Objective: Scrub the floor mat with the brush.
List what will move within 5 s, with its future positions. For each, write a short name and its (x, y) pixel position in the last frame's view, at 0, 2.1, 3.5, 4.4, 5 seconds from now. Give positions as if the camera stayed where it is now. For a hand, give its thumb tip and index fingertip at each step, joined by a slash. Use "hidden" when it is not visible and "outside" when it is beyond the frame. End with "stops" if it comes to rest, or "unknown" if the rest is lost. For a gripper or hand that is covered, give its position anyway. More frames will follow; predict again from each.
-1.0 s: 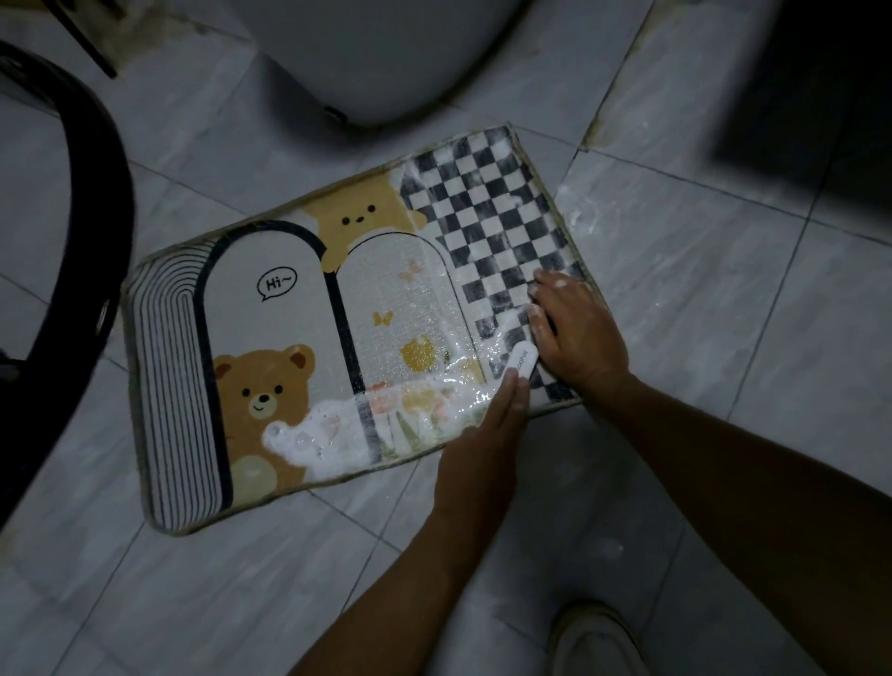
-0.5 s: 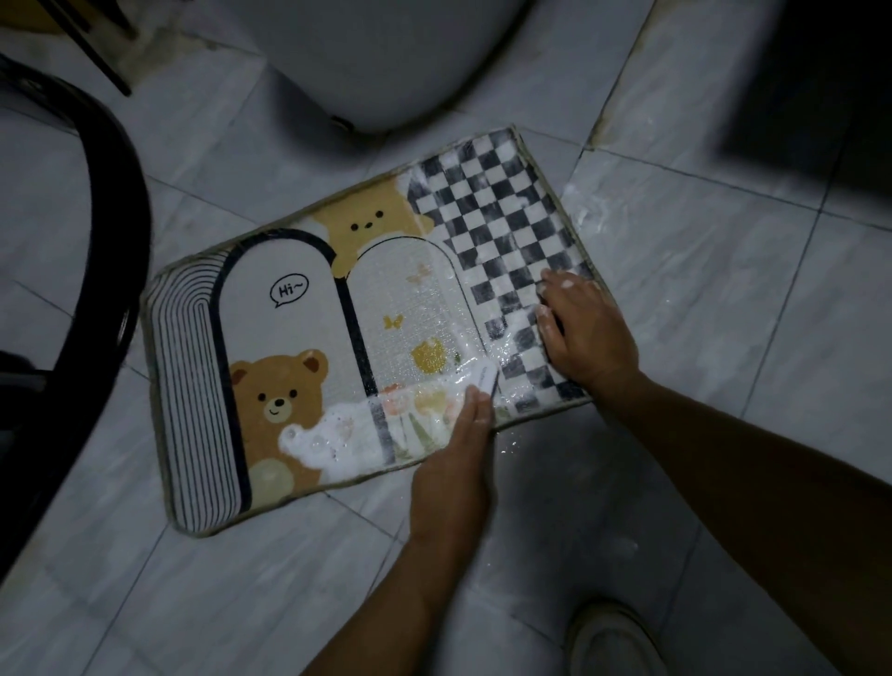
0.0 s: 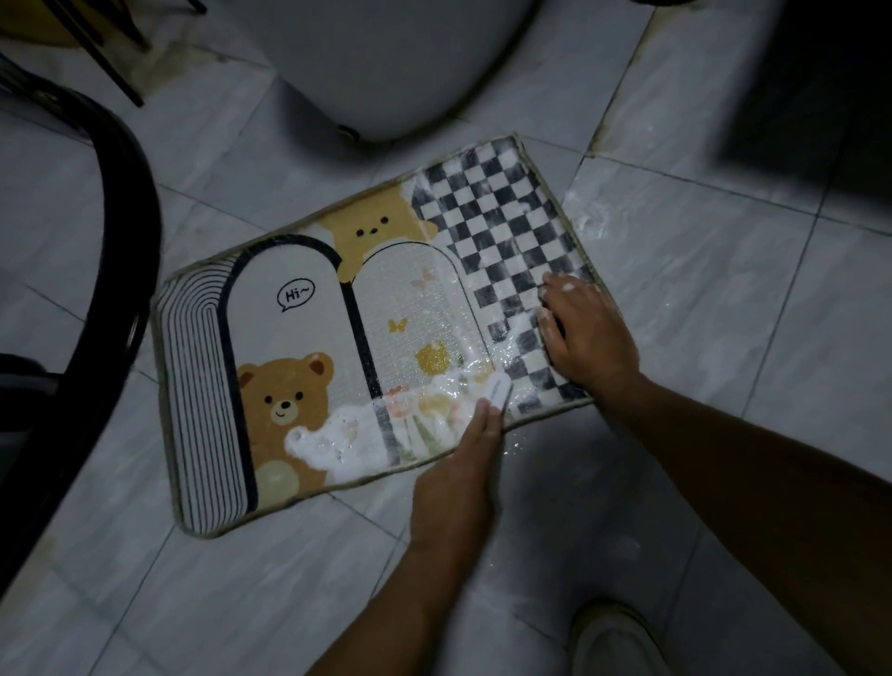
white scrub brush: (493, 397) (427, 435) (562, 383) (501, 355) (453, 420)
left hand: (482, 469)/(488, 399) (407, 499)/(421, 435) (577, 402)/(577, 423) (506, 369)/(527, 397) (453, 434)/(475, 470)
right hand: (546, 311)/(545, 295) (545, 309)/(544, 298) (565, 289)/(555, 280) (563, 289)/(553, 285) (489, 362)/(496, 314)

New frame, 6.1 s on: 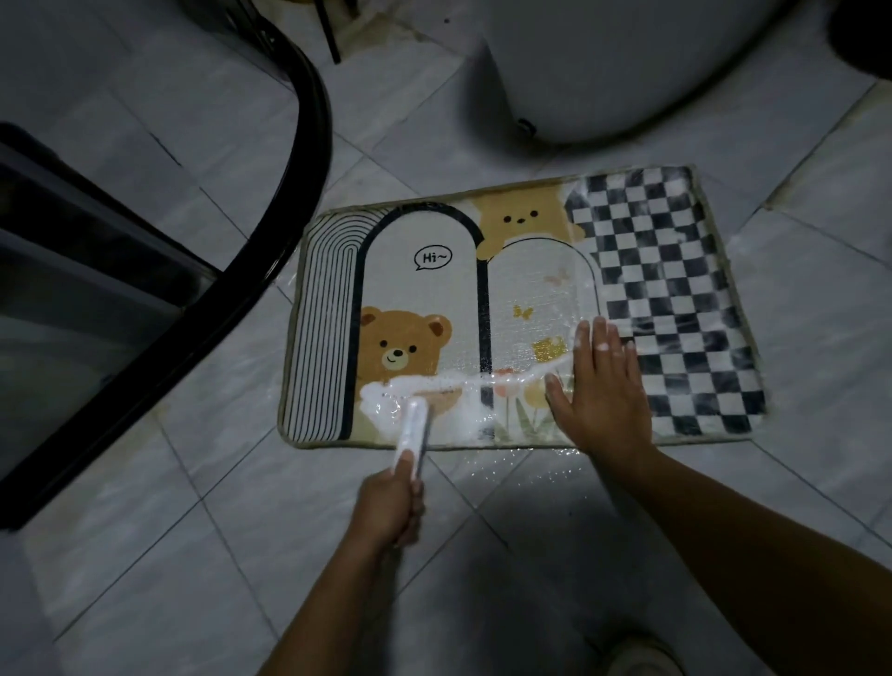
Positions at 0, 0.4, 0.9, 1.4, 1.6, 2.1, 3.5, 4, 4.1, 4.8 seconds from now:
white scrub brush: (411, 440) (491, 431) (455, 439) (408, 447) (335, 452) (334, 453) (354, 431) (405, 435) (372, 446) (562, 394)
left hand: (406, 451)/(421, 488) (487, 439)/(501, 480) (455, 450)/(468, 491) (406, 456)/(416, 498) (336, 463)/(352, 499) (336, 464)/(353, 501) (351, 437)/(369, 476) (397, 446)/(411, 492) (367, 452)/(381, 505) (557, 403)/(569, 444)
right hand: (553, 374)/(592, 326) (552, 374)/(593, 326) (553, 374)/(592, 326) (552, 374)/(592, 326) (552, 374)/(591, 327) (551, 374)/(590, 326) (608, 345)/(622, 318) (622, 345)/(632, 313) (657, 343)/(671, 308) (687, 342)/(693, 317)

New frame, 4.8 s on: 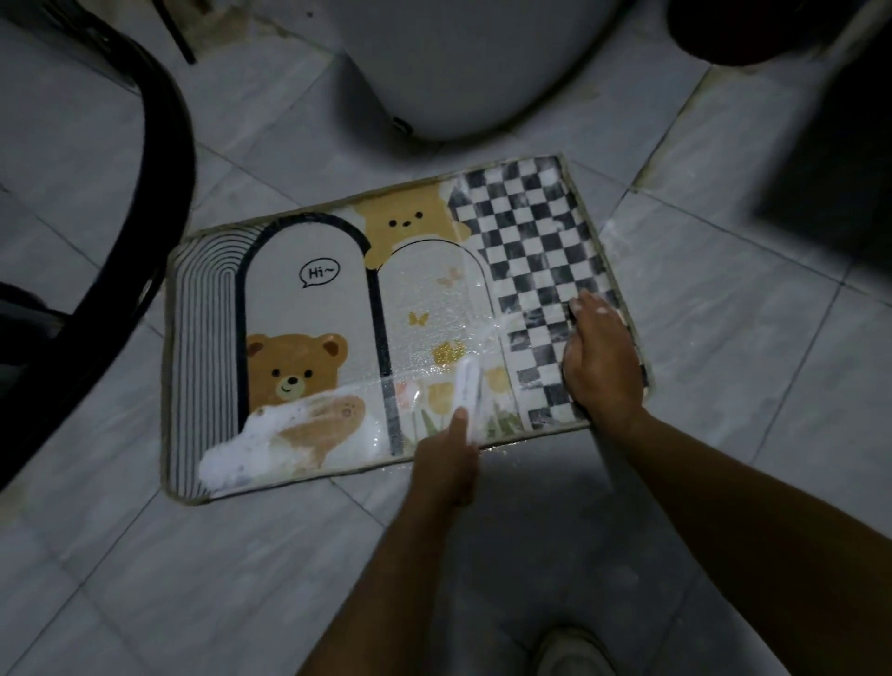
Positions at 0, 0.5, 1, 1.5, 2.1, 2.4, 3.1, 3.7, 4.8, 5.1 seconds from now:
white scrub brush: (466, 399) (370, 435) (432, 448) (324, 524) (332, 535) (250, 589) (242, 586) (220, 500) (299, 544) (278, 545)
left hand: (461, 409)/(478, 449) (362, 444)/(384, 490) (420, 453)/(444, 504) (323, 534)/(358, 574) (324, 548)/(363, 585) (240, 605)/(276, 645) (240, 597)/(277, 635) (216, 506)/(247, 546) (301, 554)/(341, 590) (276, 565)/(312, 585)
right hand: (576, 329)/(580, 303) (453, 438)/(471, 412) (517, 440)/(542, 445) (462, 422)/(477, 437) (413, 437)/(427, 452) (408, 438)/(418, 451) (383, 451)/(399, 451) (384, 449)/(398, 452) stops

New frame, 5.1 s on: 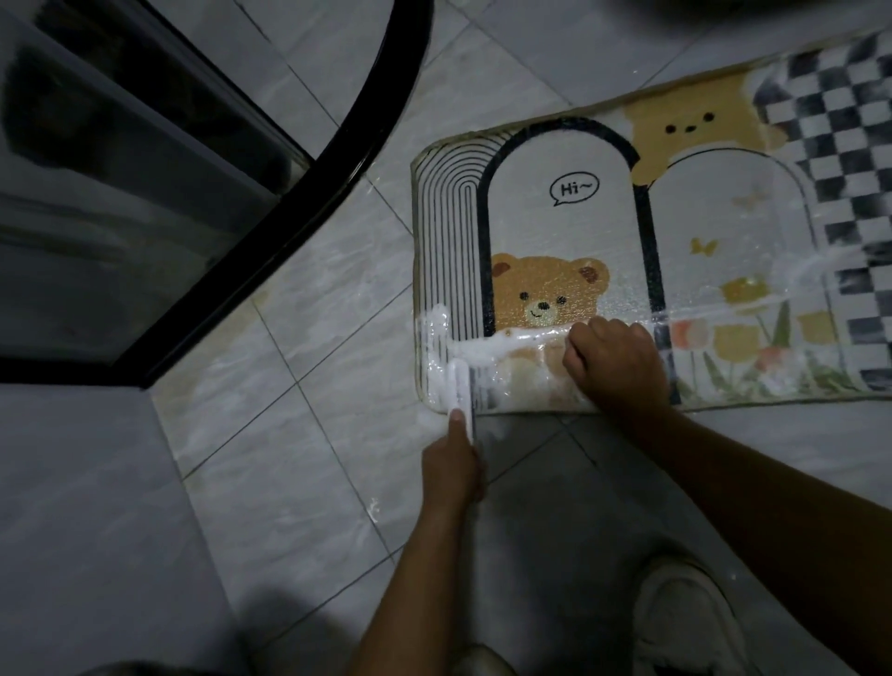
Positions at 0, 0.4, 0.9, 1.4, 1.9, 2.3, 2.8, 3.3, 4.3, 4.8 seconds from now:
white scrub brush: (459, 400) (429, 385) (431, 358) (490, 385) (483, 405) (481, 402) (455, 389) (457, 364) (478, 389) (496, 385)
left hand: (458, 415)/(479, 443) (434, 391)/(461, 426) (433, 368)/(451, 402) (491, 399)/(503, 435) (480, 415)/(495, 451) (478, 411)/(498, 451) (448, 398)/(468, 436) (447, 374)/(464, 409) (472, 400)/(494, 433) (491, 396)/(509, 425)
right hand: (572, 342)/(583, 349) (576, 342)/(586, 350) (574, 341)/(585, 351) (576, 340)/(585, 350) (579, 340)/(587, 352) (578, 341)/(585, 355) (577, 340)/(585, 355) (578, 339)/(585, 353) (588, 336)/(597, 352) (677, 318)/(685, 317)

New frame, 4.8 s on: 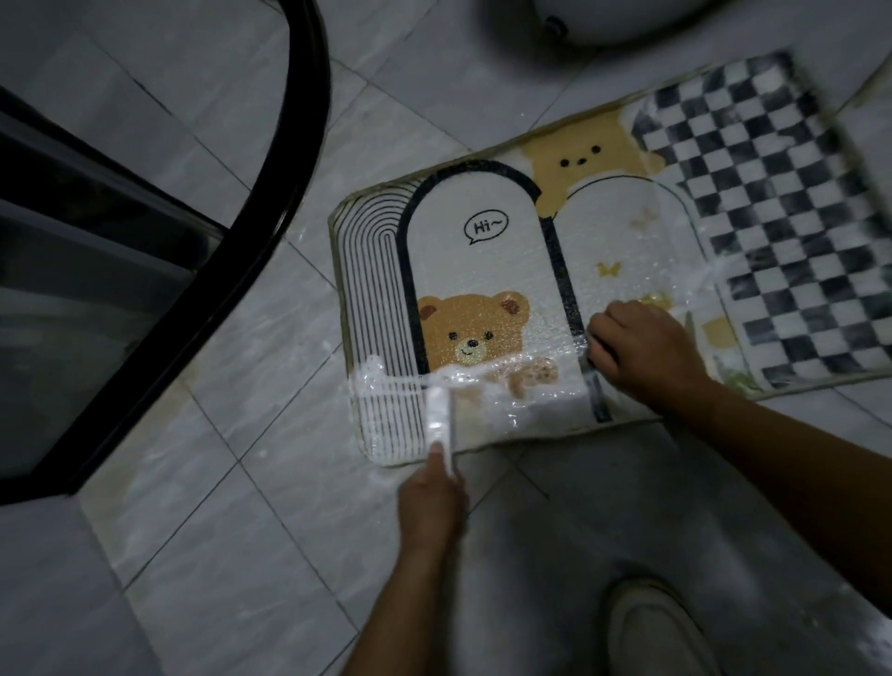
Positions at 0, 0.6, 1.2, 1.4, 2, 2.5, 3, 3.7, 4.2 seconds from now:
white scrub brush: (439, 432) (457, 426) (537, 411) (525, 416) (500, 383) (502, 367) (531, 374) (447, 415) (460, 426)
left hand: (434, 445)/(458, 471) (465, 436)/(479, 472) (536, 426)/(560, 469) (519, 430)/(535, 477) (505, 376)/(460, 402) (505, 365)/(458, 399) (533, 376)/(480, 411) (453, 410)/(405, 445) (462, 420)/(421, 453)
right hand: (598, 339)/(605, 337) (658, 336)/(669, 345) (699, 344)/(711, 352) (699, 345)/(709, 352) (699, 340)/(713, 354) (703, 335)/(715, 349) stops

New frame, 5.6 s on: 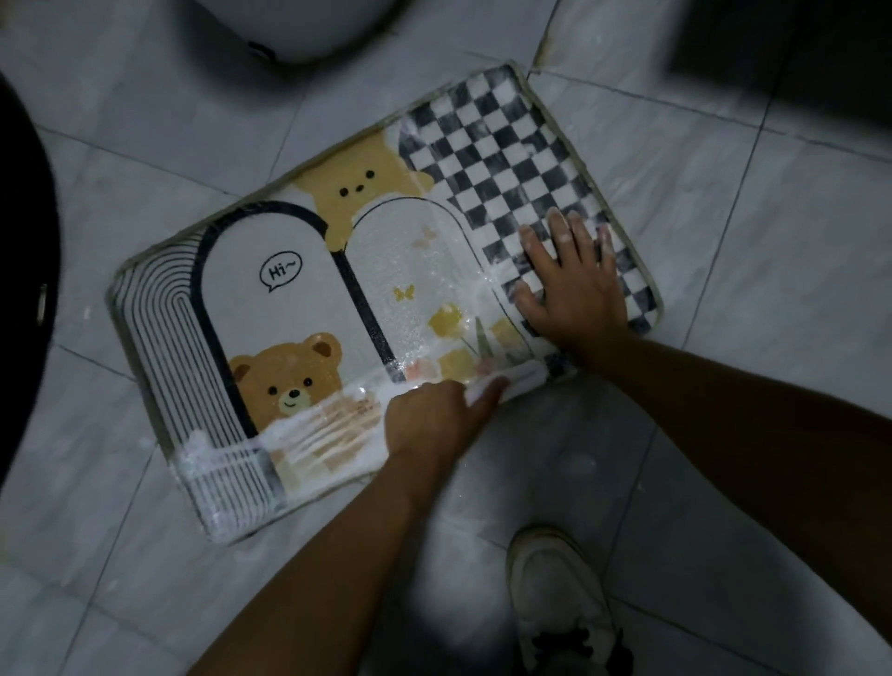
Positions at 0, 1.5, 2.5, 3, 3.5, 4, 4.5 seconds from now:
white scrub brush: (505, 385) (369, 408) (430, 379) (479, 360) (485, 321) (489, 282) (470, 348)
left hand: (504, 383)/(454, 422) (366, 407)/(333, 443) (429, 368)/(384, 404) (483, 351)/(438, 400) (486, 314)/(440, 362) (488, 276)/(434, 318) (469, 344)/(420, 372)
right hand: (519, 284)/(536, 225) (529, 279)/(536, 225) (585, 284)/(572, 238) (584, 271)/(574, 247) (573, 267)/(590, 225) (576, 265)/(607, 216) (591, 255)/(610, 216)

